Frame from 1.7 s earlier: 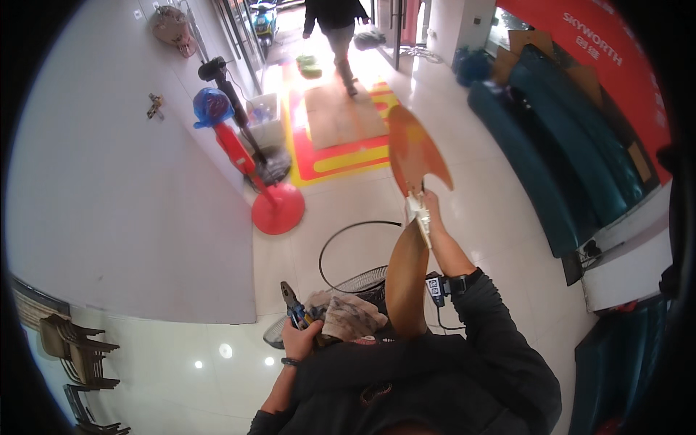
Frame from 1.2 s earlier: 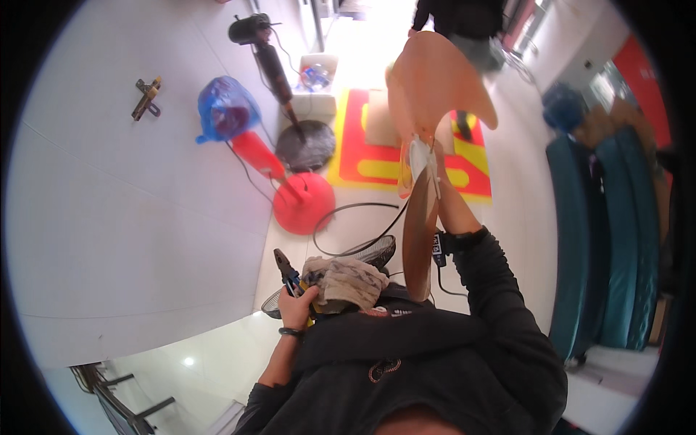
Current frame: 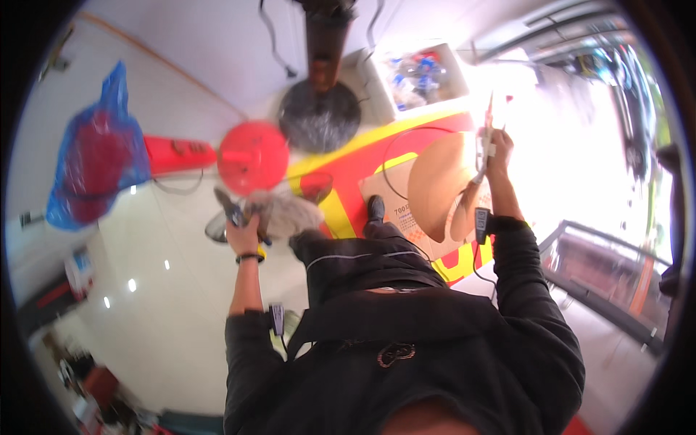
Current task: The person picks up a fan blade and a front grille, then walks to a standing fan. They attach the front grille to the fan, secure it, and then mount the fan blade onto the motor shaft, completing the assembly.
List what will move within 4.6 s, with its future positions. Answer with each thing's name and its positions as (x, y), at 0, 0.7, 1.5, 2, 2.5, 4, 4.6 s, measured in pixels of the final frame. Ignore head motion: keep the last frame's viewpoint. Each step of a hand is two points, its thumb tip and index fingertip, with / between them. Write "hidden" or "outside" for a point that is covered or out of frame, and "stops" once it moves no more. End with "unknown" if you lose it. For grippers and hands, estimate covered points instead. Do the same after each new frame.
orange five-blade fan propeller: (462, 183) (357, 192) (304, 195) stops
wire fan grille with open ring hub: (270, 207) (274, 263) stops
wire fan grille with solid black center cap: (265, 212) (274, 264) stops
thin black grille rim ring: (430, 165) (390, 160) (342, 215) (349, 192) (369, 180) (375, 178) (375, 178)
pliers and yellow-handled tool: (234, 211) (288, 287) (308, 260) (300, 257) (342, 217) (350, 190) (350, 190)
stained gray-white rag: (283, 213) (310, 286) (310, 276) (321, 253) (328, 251) (361, 247) (359, 245)
left hand: (256, 216)/(243, 216) (299, 282)/(293, 289) (311, 258)/(310, 261) (303, 250)/(301, 253) (340, 215)/(340, 216) (329, 222)/(319, 217) (341, 234)/(331, 228)
right hand: (494, 131)/(487, 136) (358, 180)/(364, 180) (330, 221)/(332, 222) (336, 199)/(338, 200) (348, 187)/(352, 187) (336, 218)/(319, 225) (344, 236)/(339, 242)

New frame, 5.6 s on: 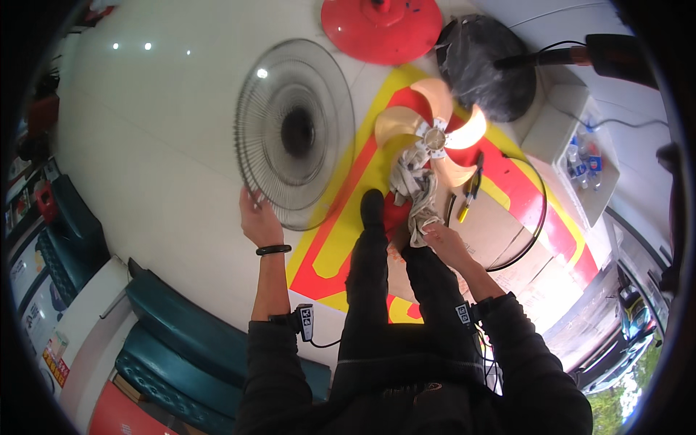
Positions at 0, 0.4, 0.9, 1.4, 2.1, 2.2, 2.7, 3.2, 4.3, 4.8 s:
wire fan grille with open ring hub: (297, 133) (328, 181) (347, 173) (391, 144) (442, 179) (421, 180) (455, 254) (352, 346) (200, 340) (233, 336)
wire fan grille with solid black center cap: (299, 133) (326, 179) (332, 174) (318, 117) stops
stained gray-white rag: (416, 196) (405, 167) stops
left hand: (261, 198)/(243, 185) (261, 207)/(249, 190) (279, 172)/(269, 154) (281, 135)/(285, 126) (141, 157)/(170, 131) (150, 141)/(177, 124) (329, 247)/(269, 202) (348, 404)/(345, 387) (253, 407)/(254, 407) (255, 389)/(253, 391)
right hand: (428, 237)/(427, 231) (359, 187)/(358, 167) (350, 171)/(361, 172) (384, 147)/(390, 132) (559, 256)/(546, 246) (549, 256)/(536, 251) (575, 251)/(568, 245) (497, 377)/(497, 371) (164, 379)/(160, 373) (186, 371)/(187, 366)

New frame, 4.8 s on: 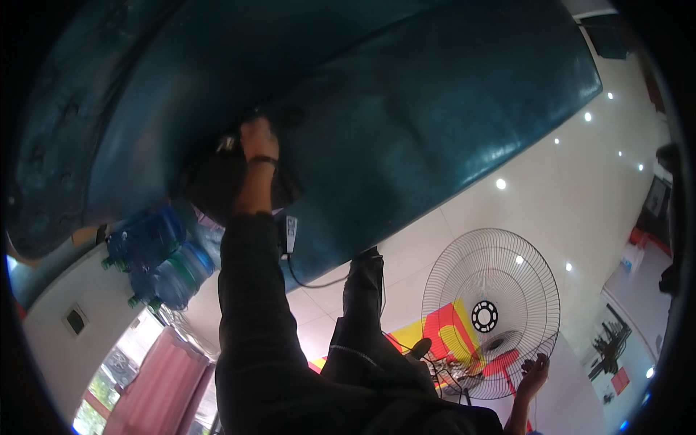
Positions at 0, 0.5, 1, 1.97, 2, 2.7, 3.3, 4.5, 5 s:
wire fan grille with open ring hub: (484, 316) (492, 330) (465, 432) outside outside outside outside outside outside
black plastic locking nut: (261, 115) (320, 160) (479, 416) outside outside outside outside hidden hidden
left hand: (270, 132)/(262, 120) (333, 141)/(327, 130) (489, 415)/(488, 413) outside outside outside outside outside outside
right hand: (540, 357)/(537, 354) (510, 393)/(508, 388) outside outside outside outside outside outside outside

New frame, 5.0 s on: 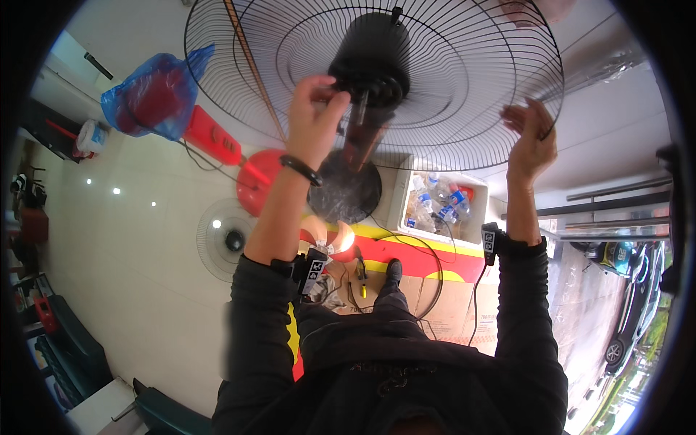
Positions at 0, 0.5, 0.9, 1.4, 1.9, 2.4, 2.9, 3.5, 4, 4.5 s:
wire fan grille with open ring hub: (368, 84) (368, 80) (365, 80) (362, 87) (360, 80) (362, 77) (357, 73) stops
black plastic locking nut: hidden hidden (323, 124) (313, 136) (308, 128) (300, 119) (304, 109) (307, 112) (306, 111) (345, 100)
left hand: (345, 97)/(332, 81) (344, 94)/(333, 79) (327, 98)/(316, 86) (315, 114)/(300, 107) (309, 102)/(295, 93) (297, 91)/(287, 79) (303, 86)/(291, 78) (304, 93)/(290, 84) (306, 91)/(294, 87) (329, 98)/(326, 101)
right hand: (531, 110)/(525, 98) (520, 103)/(519, 92) (519, 100)/(519, 92) (525, 84)/(528, 78) (546, 81)/(545, 74) (512, 98)/(512, 94) (519, 93)/(520, 88) (522, 66)/(521, 60) (495, 70)/(500, 56) (490, 66)/(494, 60)

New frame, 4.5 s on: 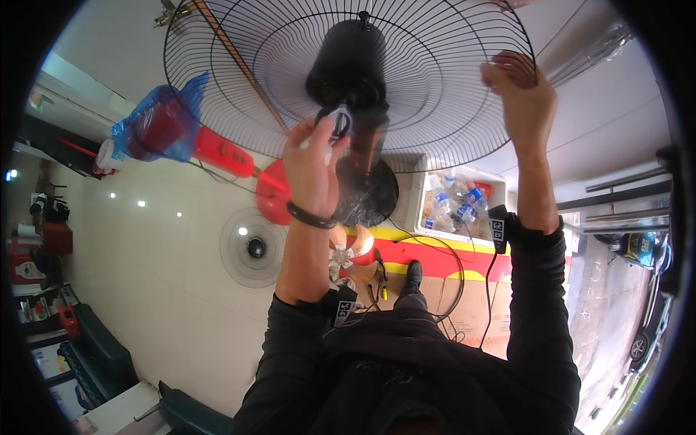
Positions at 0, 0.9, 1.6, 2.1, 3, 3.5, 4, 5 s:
wire fan grille with open ring hub: (348, 90) (346, 88) (361, 85) (362, 83) (347, 83) (341, 82) (339, 73) (337, 68)
black plastic locking nut: (335, 123) (339, 107) (343, 101) (339, 98) (341, 90) (341, 90) (341, 90) (338, 79)
left hand: (322, 120)/(320, 122) (331, 108)/(311, 106) (341, 115)/(323, 116) (336, 113)/(315, 105) (203, 27)/(185, 21) (213, 10)/(206, 1) (208, 4)/outside outside
right hand: (490, 67)/(494, 60) (484, 66)/(489, 59) (474, 62)/(479, 54) (465, 57)/(472, 49) (472, 61)/(486, 59) (477, 76)/(532, 71) (333, 141)/(332, 139) (348, 82)/(342, 98)

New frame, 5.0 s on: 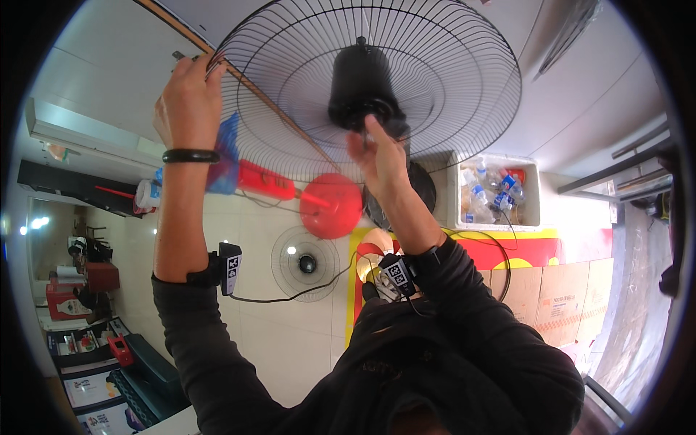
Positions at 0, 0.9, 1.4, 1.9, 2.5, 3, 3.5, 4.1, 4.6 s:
right hand: (374, 117)/(372, 132) (384, 115)/(338, 139) (373, 111)/(360, 132) (374, 109)/(353, 133) (381, 126)/(353, 140) (381, 124)/(362, 139) (373, 119)/(366, 130) (381, 120)/(372, 127) (374, 126)/(374, 124)

